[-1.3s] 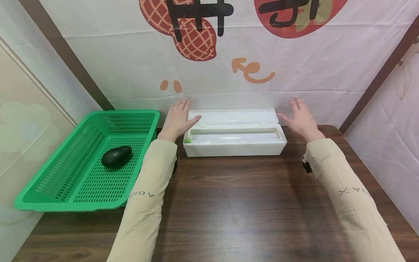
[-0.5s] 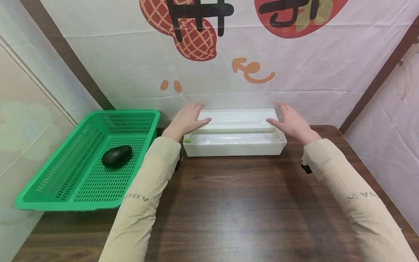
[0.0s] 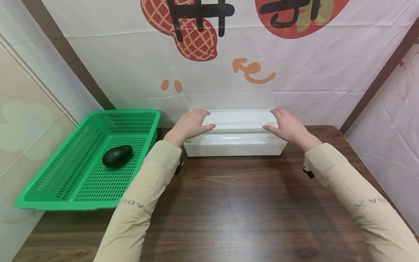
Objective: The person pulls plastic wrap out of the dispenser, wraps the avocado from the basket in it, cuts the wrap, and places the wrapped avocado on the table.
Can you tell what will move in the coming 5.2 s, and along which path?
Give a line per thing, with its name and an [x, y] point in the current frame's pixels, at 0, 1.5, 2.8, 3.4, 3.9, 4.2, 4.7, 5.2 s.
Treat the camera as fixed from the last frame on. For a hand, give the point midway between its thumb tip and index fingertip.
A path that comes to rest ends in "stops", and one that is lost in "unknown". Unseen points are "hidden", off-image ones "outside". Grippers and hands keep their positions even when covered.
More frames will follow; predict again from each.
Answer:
left hand: [204, 120] [198, 141] [191, 143] [190, 144] [191, 143] [190, 142] [190, 139] [189, 135]
right hand: [259, 119] [259, 140] [262, 143] [262, 144] [263, 142] [263, 141] [263, 138] [263, 136]

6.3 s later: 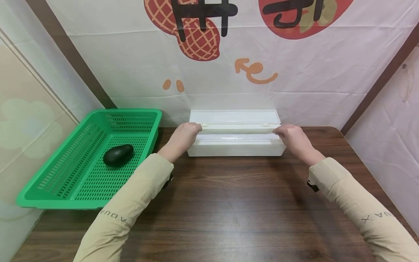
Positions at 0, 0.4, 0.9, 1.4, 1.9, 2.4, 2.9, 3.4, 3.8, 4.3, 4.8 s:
clear plastic wrap sheet: [237, 136] [237, 135] [237, 135] [237, 134] [237, 133] [237, 133] [237, 132] [237, 131] stops
left hand: [188, 132] [189, 130] [188, 129] [187, 128] [188, 126] [189, 125] [188, 123] [186, 122] [187, 121] [186, 119] [187, 118]
right hand: [266, 133] [267, 132] [267, 130] [267, 129] [268, 128] [269, 127] [269, 126] [271, 123] [271, 123] [272, 122] [273, 119]

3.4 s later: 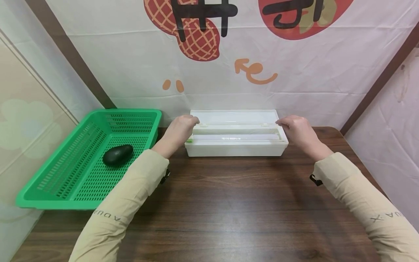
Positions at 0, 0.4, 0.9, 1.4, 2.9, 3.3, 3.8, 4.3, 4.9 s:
clear plastic wrap sheet: [237, 131] [237, 130] [237, 130] [238, 128] [237, 126] [237, 125] [238, 124] stops
left hand: [186, 123] [187, 121] [186, 120] [187, 118] [186, 113] [185, 110] [185, 108] [185, 107] [185, 104]
right hand: [270, 123] [271, 123] [272, 122] [273, 120] [276, 114] [276, 113] [278, 111] [279, 109] [281, 106]

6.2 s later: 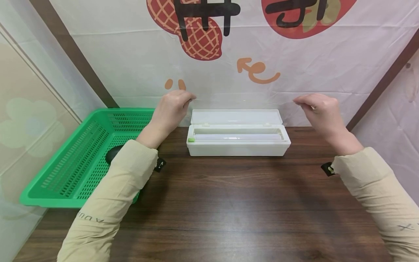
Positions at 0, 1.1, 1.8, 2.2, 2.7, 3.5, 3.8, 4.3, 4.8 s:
left hand: [186, 99] [185, 96] [184, 94] [183, 92] [182, 90] [180, 88] [180, 87] stops
right hand: [289, 101] [292, 97] [295, 96] [297, 94] [299, 92] [302, 90] [304, 90] [307, 88] [310, 86]

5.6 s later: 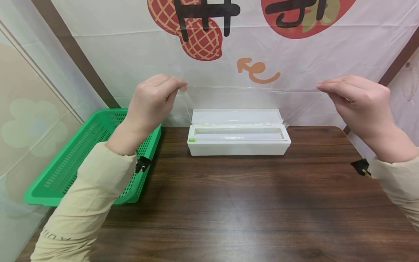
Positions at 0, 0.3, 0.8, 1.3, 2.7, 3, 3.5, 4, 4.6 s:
clear plastic wrap sheet: [245, 111] [246, 111] [248, 113] [248, 119] [245, 144] [245, 152] [243, 159] [243, 170] [242, 177]
left hand: [177, 87] [176, 88] [174, 92] [173, 101] [176, 131] [178, 140] [184, 160] [188, 182] [188, 201]
right hand: [314, 86] [319, 87] [324, 90] [327, 98] [310, 136] [304, 144] [295, 163] [287, 183] [281, 198]

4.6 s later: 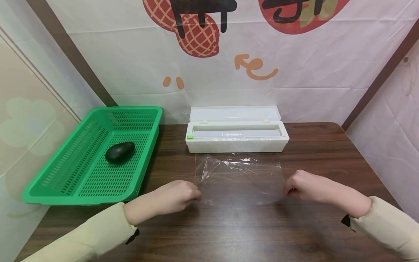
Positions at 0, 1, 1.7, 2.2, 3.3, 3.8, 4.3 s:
left hand: [186, 198] [185, 214] [184, 218] [182, 222] [181, 223] [180, 221] [183, 206]
right hand: [279, 195] [276, 212] [278, 217] [275, 223] [280, 218] [271, 204] [265, 191]

